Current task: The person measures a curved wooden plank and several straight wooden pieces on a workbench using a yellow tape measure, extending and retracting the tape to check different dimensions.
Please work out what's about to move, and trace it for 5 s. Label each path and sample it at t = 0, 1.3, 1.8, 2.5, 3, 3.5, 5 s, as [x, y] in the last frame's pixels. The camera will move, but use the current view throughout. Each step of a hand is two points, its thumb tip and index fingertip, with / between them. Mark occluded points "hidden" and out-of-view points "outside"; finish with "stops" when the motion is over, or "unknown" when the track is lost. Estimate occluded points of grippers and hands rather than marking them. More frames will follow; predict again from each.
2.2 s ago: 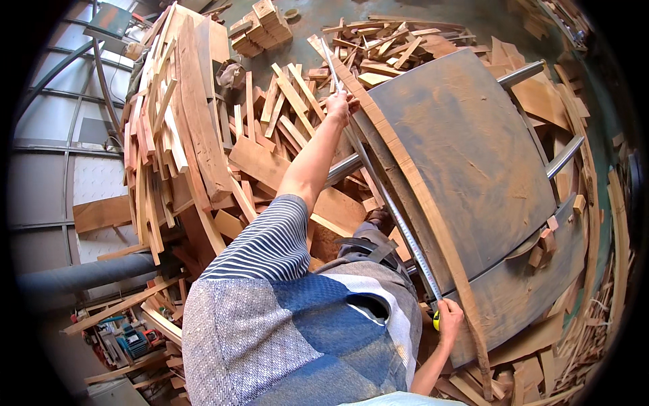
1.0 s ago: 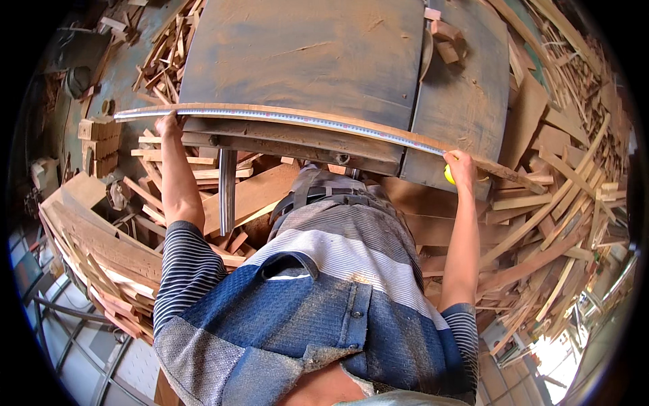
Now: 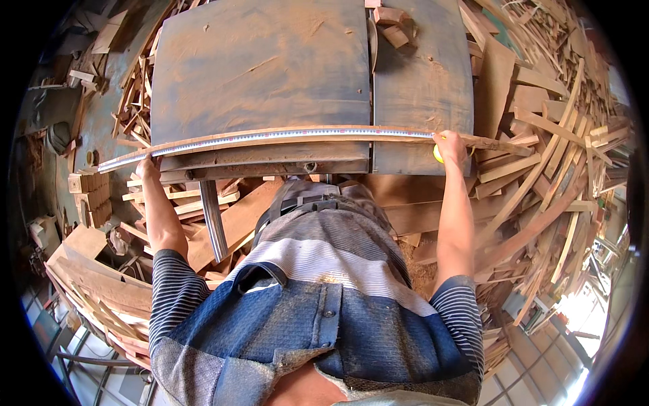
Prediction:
yellow tape measure: [439, 153] [432, 176] [385, 210] [411, 207] [428, 180] [436, 170] hidden
thick pale wooden plank: [289, 131] [288, 134] [288, 134] [285, 138] [265, 152] [266, 145] [228, 83]
gray metal sliding saw table: [264, 76] [264, 76] [264, 76] [264, 76] [264, 76] [258, 82] [265, 18]
left hand: [148, 151]/[148, 150] [147, 153]/[147, 152] [222, 131]/[235, 130] [296, 150]/[302, 136] [268, 165]/[262, 145] [261, 152]/[262, 136] [267, 81]/[259, 64]
right hand: [434, 134]/[440, 135] [422, 164]/[429, 167] [367, 193]/[363, 190] [413, 185]/[407, 181] [426, 159]/[433, 139] [429, 156]/[434, 137] [479, 123]/[487, 109]

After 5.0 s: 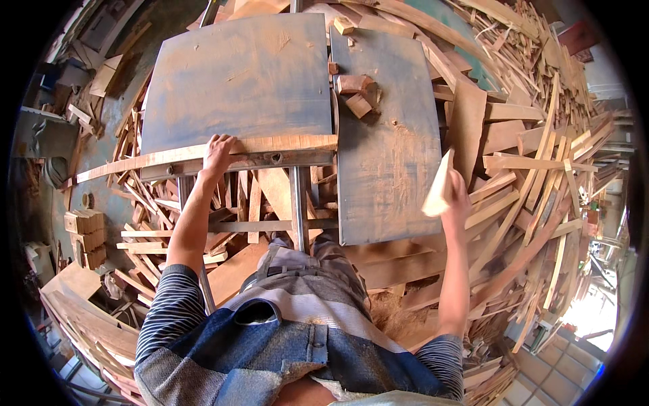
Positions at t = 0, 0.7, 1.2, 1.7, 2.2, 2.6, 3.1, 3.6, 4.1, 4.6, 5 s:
yellow tape measure: hidden [510, 275] [422, 230] [389, 213] [408, 255] [409, 257] [394, 282] [356, 237] [366, 216] [364, 261] [388, 290]
thick pale wooden plank: [211, 150] [215, 193] [207, 205] [207, 205] [207, 205] [207, 205] [207, 205] [210, 203] [204, 195] [205, 209] [215, 210]
short tapered wooden offcut: [440, 186] [513, 233] [364, 192] [326, 180] [300, 190] [107, 120] hidden hidden hidden hidden hidden
gray metal sliding saw table: [241, 86] [239, 123] [237, 134] stops
left hand: [242, 157]/[235, 140] [248, 208]/[240, 187] [290, 198]/[284, 174] [271, 186]/[265, 166] [234, 214]/[222, 208] [115, 171]/[104, 175] [176, 201]/[166, 194] [201, 213]/[191, 208] [217, 221]/[214, 220] [169, 217]/[184, 199] [175, 209]/[195, 201]
right hand: [443, 185]/[450, 171] [538, 265]/[535, 260] [438, 208]/[428, 207] [383, 189]/[383, 192] [409, 237]/[405, 241] [411, 241]/[407, 244] [400, 267]/[396, 266] [349, 213]/[351, 211] [350, 193]/[352, 195] [352, 237]/[355, 224] [376, 274]/[380, 259]

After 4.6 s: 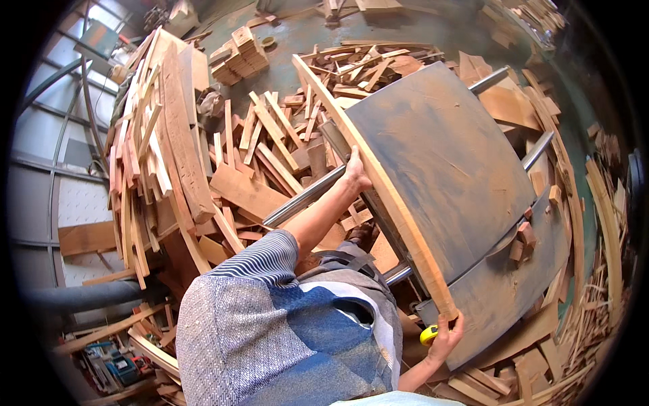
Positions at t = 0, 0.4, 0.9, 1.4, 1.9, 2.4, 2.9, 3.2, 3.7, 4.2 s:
yellow tape measure: [429, 334] [402, 365] [379, 365] [356, 364] [335, 362] [398, 371] [439, 374] [493, 363] [458, 357] [396, 328]
thick pale wooden plank: [377, 175] [389, 185] [468, 209] [480, 344] [467, 347] [482, 363] [512, 365] [500, 364] stops
long rough-edged wooden plank: [528, 400] [528, 400] [528, 400] [528, 400] [528, 400] [528, 400] [528, 400] outside [515, 399] [504, 380]
left hand: [354, 143]/[377, 151] [387, 153]/[405, 171] [508, 258]/[502, 276] [471, 372]/[460, 369] [465, 359]/[462, 352] [431, 374]/[432, 369] [415, 347]/[416, 342] [426, 328]/[426, 324] [441, 320]/[442, 314] [439, 302]/[434, 290]
right hand: [446, 313]/[452, 308] [412, 348]/[424, 343] [375, 342]/[380, 344] [343, 352]/[340, 354] [357, 361]/[358, 358] [410, 377]/[408, 374] [457, 376]/[455, 373] [507, 371]/[502, 368] [476, 355]/[474, 352] [418, 312]/[416, 309]

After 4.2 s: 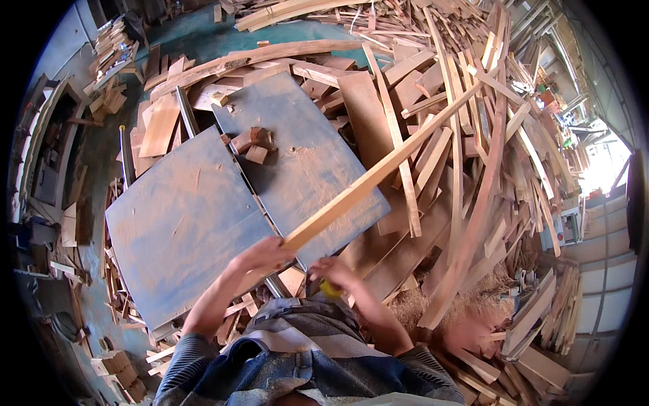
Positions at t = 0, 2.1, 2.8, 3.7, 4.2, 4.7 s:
yellow tape measure: [331, 288] [323, 256] [359, 241] [339, 256] [328, 248] [322, 244]
long rough-edged wooden plank: [385, 167] [175, 312] [175, 314] [239, 275] [246, 267] [229, 273]
left hand: [294, 256]/[286, 256] [205, 277]/[211, 272] [178, 305]/[188, 289] [167, 293]/[177, 284] [174, 289]/[177, 289] [177, 288]/[180, 289]
right hand: [313, 269]/[312, 267] [306, 236]/[296, 230] [356, 210]/[339, 211] [334, 227]/[330, 225] [318, 221]/[319, 224] [312, 220]/[312, 224]

